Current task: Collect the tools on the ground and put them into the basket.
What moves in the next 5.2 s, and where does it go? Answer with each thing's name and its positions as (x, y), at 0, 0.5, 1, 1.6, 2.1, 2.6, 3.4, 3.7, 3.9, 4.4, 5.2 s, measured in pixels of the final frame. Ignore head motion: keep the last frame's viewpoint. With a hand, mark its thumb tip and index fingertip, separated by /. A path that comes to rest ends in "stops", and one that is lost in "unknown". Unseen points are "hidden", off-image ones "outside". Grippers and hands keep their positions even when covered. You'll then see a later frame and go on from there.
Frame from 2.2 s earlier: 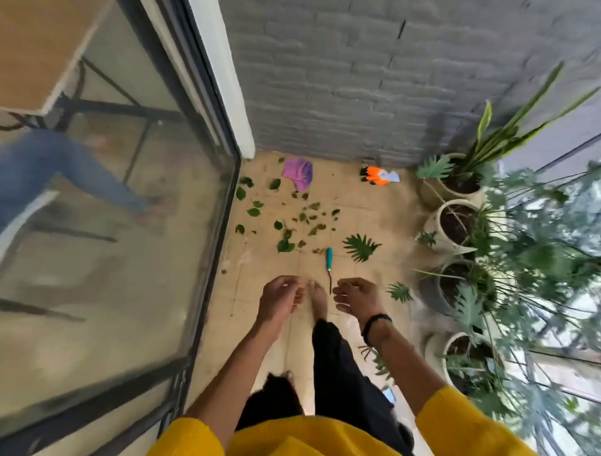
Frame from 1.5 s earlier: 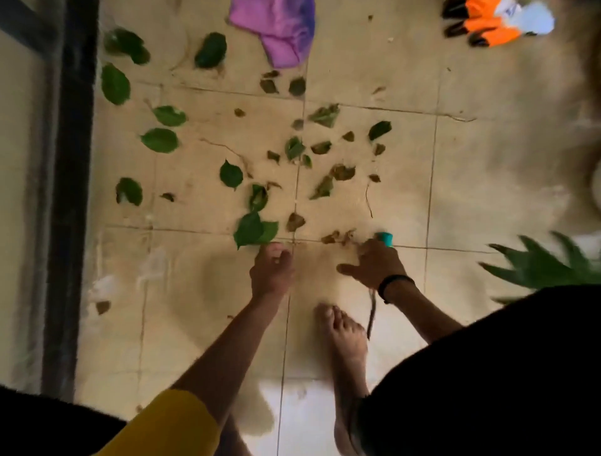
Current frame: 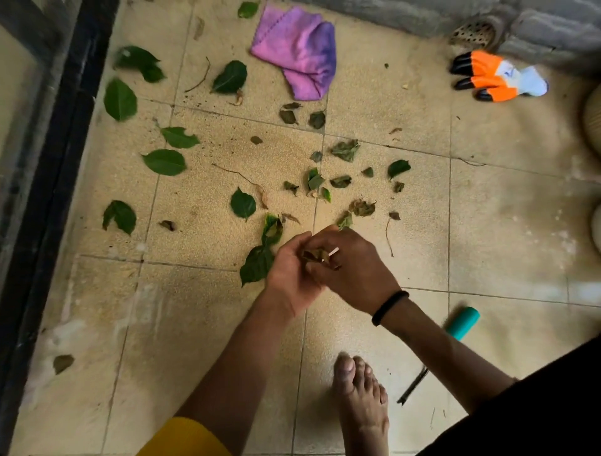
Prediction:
bunch of dry and green leaves: (316, 256) (303, 265) (291, 258) (298, 244) (281, 227) (250, 224) (240, 220) (227, 218) (211, 220) (164, 229) (138, 256)
left hand: (312, 236)/(338, 233) (301, 234)/(318, 235) (285, 230)/(305, 232) (299, 218)/(318, 217) (281, 209)/(298, 206) (261, 202)/(279, 200) (263, 195)/(281, 190) (246, 192)/(263, 187) (228, 194)/(245, 186) (183, 202)/(196, 191) (162, 220)/(174, 210)
right hand: (313, 267)/(309, 247) (370, 220)/(393, 209) (339, 224)/(344, 214) (320, 213)/(325, 203) (350, 189)/(372, 142) (325, 190)/(321, 173) (285, 225)/(273, 182) (380, 207)/(391, 184) (409, 212)/(404, 195) (330, 172)/(322, 164) (264, 232)/(263, 227)

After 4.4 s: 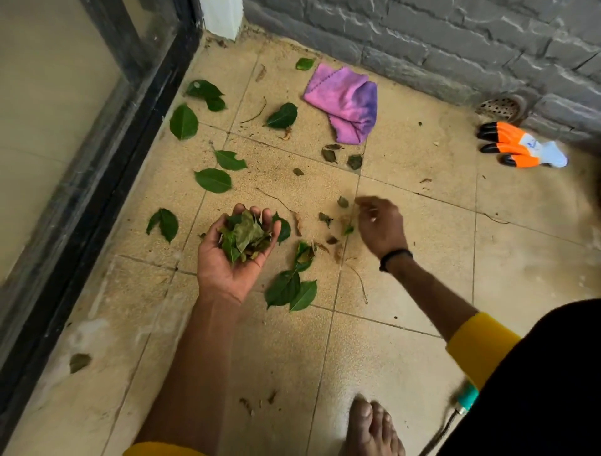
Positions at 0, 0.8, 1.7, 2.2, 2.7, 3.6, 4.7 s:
bunch of dry and green leaves: (244, 236) (221, 252) (236, 259) (236, 258) (246, 257) (290, 266) (211, 232)
left hand: (232, 218)/(247, 209) (209, 231)/(224, 223) (225, 238)/(242, 234) (224, 239)/(242, 236) (235, 237)/(253, 234) (282, 248)/(306, 247) (195, 218)/(218, 204)
right hand: (366, 209)/(358, 201) (297, 257)/(297, 253) (285, 325)/(295, 247) (292, 282)/(292, 270) (316, 275)/(320, 268) (309, 270)/(322, 229) (303, 281)/(302, 276)

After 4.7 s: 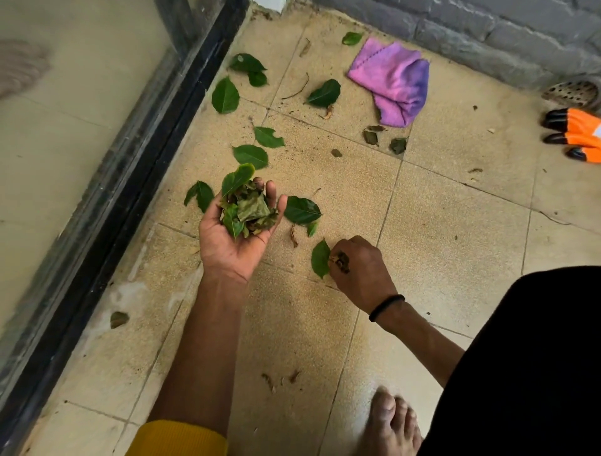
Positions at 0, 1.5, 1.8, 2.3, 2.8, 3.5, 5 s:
bunch of dry and green leaves: (247, 207) (238, 230) (228, 227) (248, 224) (253, 223) (259, 225) (312, 180)
left hand: (232, 191)/(255, 179) (222, 215)/(248, 202) (215, 212)/(238, 198) (235, 208)/(261, 195) (242, 205)/(268, 194) (248, 208)/(273, 199) (293, 143)/(325, 141)
right hand: (333, 265)/(333, 260) (273, 242)/(296, 196) (296, 229)/(299, 216) (386, 251)/(386, 240) (376, 292)/(388, 279) (394, 244)/(401, 236) (393, 145)/(388, 141)

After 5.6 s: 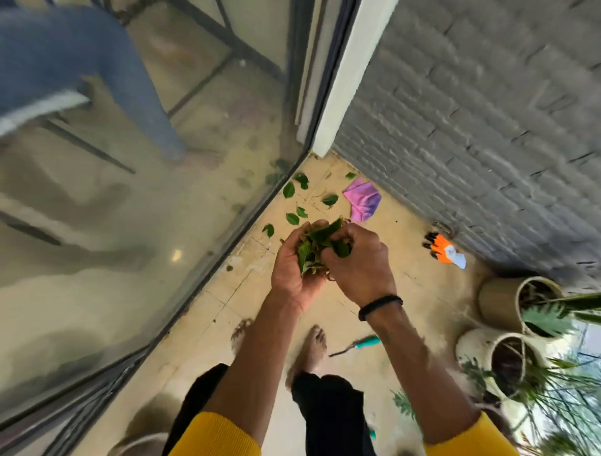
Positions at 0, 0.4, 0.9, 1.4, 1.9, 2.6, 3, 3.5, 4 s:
bunch of dry and green leaves: (317, 246) (221, 352) outside hidden hidden hidden outside outside outside
left hand: (307, 228)/(328, 226) (199, 326)/(223, 312) outside unknown
right hand: (328, 248)/(330, 238) (241, 349)/(242, 327) outside unknown

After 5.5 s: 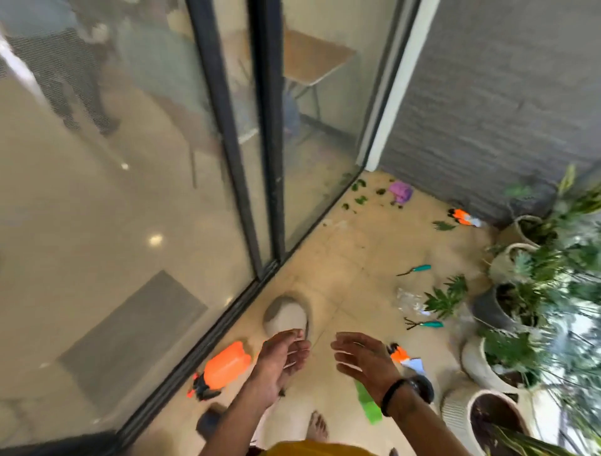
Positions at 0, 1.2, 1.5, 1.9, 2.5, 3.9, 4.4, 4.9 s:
pink-purple cloth: (401, 192) (401, 192) (401, 192) (401, 192) (401, 189) (419, 194) stops
left hand: (304, 331)/(310, 332) (440, 143)/(443, 145) (442, 124)/(444, 125) (427, 125)/(430, 125) (396, 189)/(397, 190) (376, 201)/(378, 201) (378, 203)/(381, 201) (378, 196)/(382, 194)
right hand: (347, 342)/(343, 338) (467, 156)/(464, 157) (463, 135)/(461, 135) (450, 127)/(449, 125) (402, 190)/(405, 190) (385, 206)/(388, 199) (383, 205)/(382, 203) (379, 199)/(377, 196)

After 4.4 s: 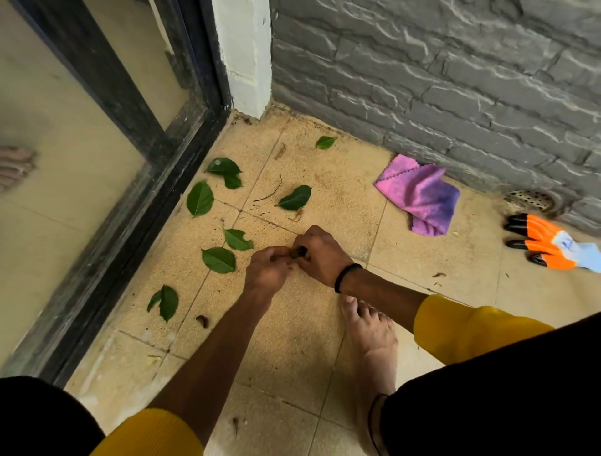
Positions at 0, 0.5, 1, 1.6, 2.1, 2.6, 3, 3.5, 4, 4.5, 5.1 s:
bunch of green leaves: (228, 224) (228, 224) (228, 224) (262, 238) (238, 242) (174, 308) (154, 334) (176, 317) (195, 305) (152, 345) (115, 399)
left hand: (282, 263)/(291, 253) (278, 240)/(291, 233) (240, 234)/(250, 223) (240, 223)/(262, 214) (219, 226)/(236, 215) (148, 297)/(162, 279) (123, 325)/(140, 305) (145, 314)/(163, 294) (175, 295)/(196, 276) (118, 342)/(127, 322) (77, 409)/(77, 391)
right hand: (302, 259)/(297, 252) (279, 270)/(268, 252) (297, 221)/(288, 197) (248, 246)/(244, 235) (314, 158)/(321, 137) (223, 195)/(228, 160) (186, 219)/(191, 197) (204, 229)/(201, 216) (176, 332)/(181, 314) (227, 259)/(236, 212) (151, 354)/(139, 296)

